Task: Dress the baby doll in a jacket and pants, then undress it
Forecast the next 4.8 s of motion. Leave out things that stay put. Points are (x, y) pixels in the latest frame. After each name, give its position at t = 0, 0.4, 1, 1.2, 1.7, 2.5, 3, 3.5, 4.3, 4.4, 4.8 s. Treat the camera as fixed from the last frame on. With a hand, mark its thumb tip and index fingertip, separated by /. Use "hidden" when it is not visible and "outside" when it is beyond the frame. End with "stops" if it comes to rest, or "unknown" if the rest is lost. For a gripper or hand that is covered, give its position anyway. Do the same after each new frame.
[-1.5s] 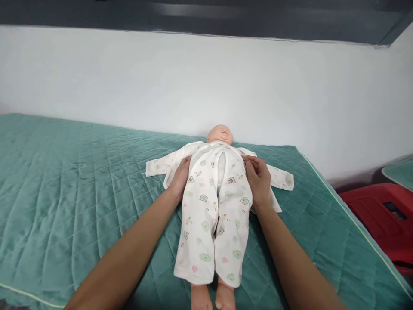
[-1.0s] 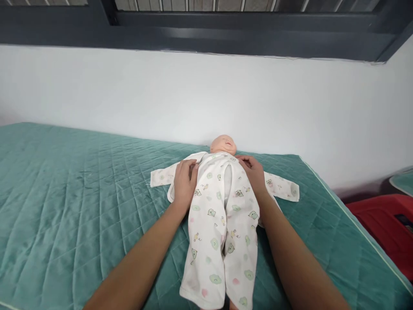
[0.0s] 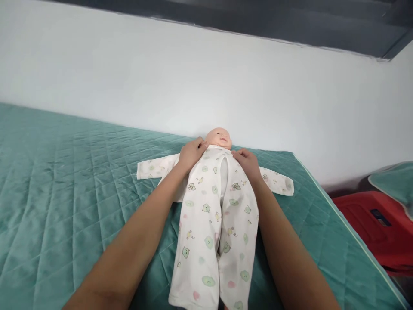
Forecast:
white printed baby pants: (218, 220) (219, 219) (216, 219) (214, 221) (220, 227) (220, 250) (221, 230) (226, 237) (225, 251) (225, 251) (217, 233)
left hand: (207, 144)/(202, 150) (208, 147)/(208, 148) (197, 157)/(202, 154) (184, 190)/(192, 178) (182, 297)/(190, 285) outside outside/(231, 296) (211, 300)/(230, 287) outside (168, 276)/(177, 253) (194, 209)/(199, 193)
right hand: (232, 152)/(238, 158) (232, 150)/(237, 157) (245, 172)/(243, 164) (249, 229)/(249, 208) outside outside outside/(239, 296) outside outside outside/(268, 309) (245, 217)/(236, 200)

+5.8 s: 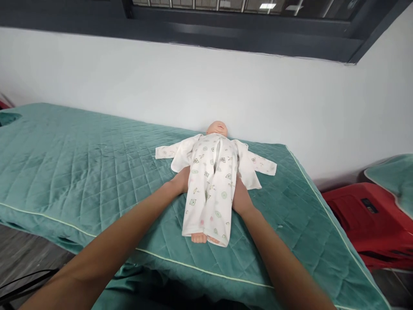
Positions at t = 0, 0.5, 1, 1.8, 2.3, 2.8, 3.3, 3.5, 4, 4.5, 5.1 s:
white printed baby pants: (211, 185) (211, 183) (213, 183) (212, 195) stops
white printed baby jacket: (243, 158) (243, 158) (243, 158) (244, 164) (241, 160) (240, 160) (220, 158) (219, 158) (212, 156) (215, 161) (214, 171)
right hand: (222, 182)/(218, 171) (217, 180)/(215, 172) (222, 183)/(221, 171) (249, 194)/(240, 188) (241, 169)/(246, 173) (253, 158)/(248, 157) (247, 161)/(242, 160) (248, 161)/(242, 161) (217, 167)/(213, 160) (229, 136)/(231, 138) (222, 140)/(224, 142)

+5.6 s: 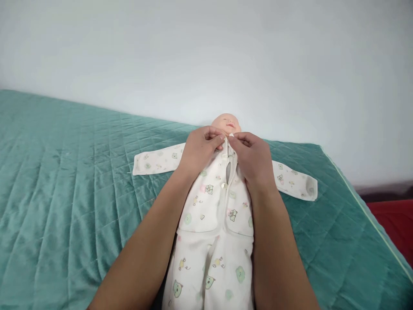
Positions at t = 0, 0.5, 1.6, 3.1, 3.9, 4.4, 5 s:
left hand: (225, 136)/(226, 139) (222, 139)/(226, 138) (219, 144)/(224, 135) (222, 141)/(219, 147) (219, 141)/(223, 144) (216, 158)/(223, 162) (224, 163)/(224, 163)
right hand: (231, 137)/(230, 141) (231, 141)/(225, 138) (225, 146)/(224, 141) (229, 138)/(225, 145) (231, 144)/(223, 146) (216, 172)/(228, 167) (230, 163)/(231, 162)

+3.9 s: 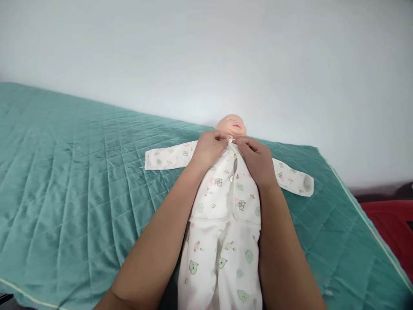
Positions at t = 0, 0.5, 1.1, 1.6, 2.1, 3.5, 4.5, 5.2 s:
left hand: (229, 140)/(232, 142) (228, 154)/(233, 158) (234, 159)/(234, 160) (235, 153)/(235, 157) (233, 156)/(235, 158) (229, 159)/(229, 161) (235, 179)/(230, 182) (244, 182)/(235, 181)
right hand: (240, 142)/(232, 144) (228, 167)/(238, 163) (240, 159)/(241, 158) (238, 163)/(239, 155) (231, 166)/(237, 157) (233, 174)/(240, 167) (237, 179)/(239, 177) (245, 174)/(247, 172)

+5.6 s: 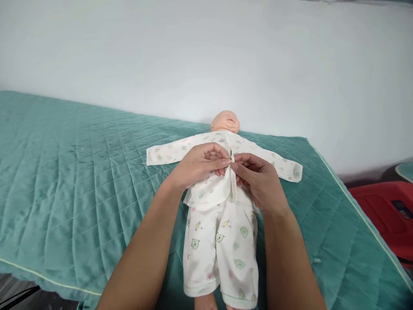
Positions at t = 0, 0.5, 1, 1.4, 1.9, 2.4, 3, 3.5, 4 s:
left hand: (235, 162)/(228, 161) (234, 162)/(224, 159) (235, 162)/(226, 158) (235, 163)/(230, 158) (226, 171)/(229, 164) (222, 150)/(221, 161) (176, 156)/(174, 140) (139, 175)/(140, 160) (98, 261)/(101, 229)
right hand: (231, 165)/(231, 160) (229, 169)/(230, 161) (229, 170)/(228, 161) (223, 172)/(227, 165) (232, 161)/(231, 161) (250, 152)/(250, 146) (256, 162)/(264, 150) (299, 192)/(307, 180) (351, 286)/(342, 251)

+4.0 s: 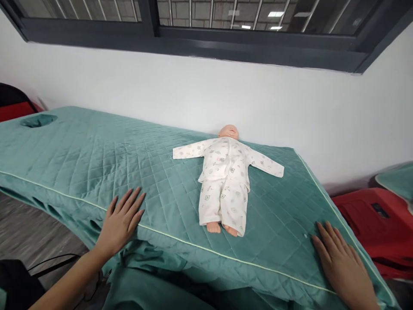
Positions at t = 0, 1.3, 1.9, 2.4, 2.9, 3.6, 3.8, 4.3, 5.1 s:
left hand: (142, 213)/(145, 193) (172, 220)/(174, 213) (210, 174)/(214, 170) (223, 180)/(224, 180) (228, 170)/(227, 172) (234, 177)/(234, 171) (234, 177)/(237, 172) (232, 178)/(235, 178) (200, 206)/(206, 202)
right hand: (313, 242)/(312, 225) (307, 228)/(305, 230) (237, 183)/(237, 183) (240, 170)/(242, 169) (237, 174)/(239, 172) (236, 175)/(238, 172) (234, 176)/(236, 174) (230, 179)/(232, 171) (232, 204)/(228, 199)

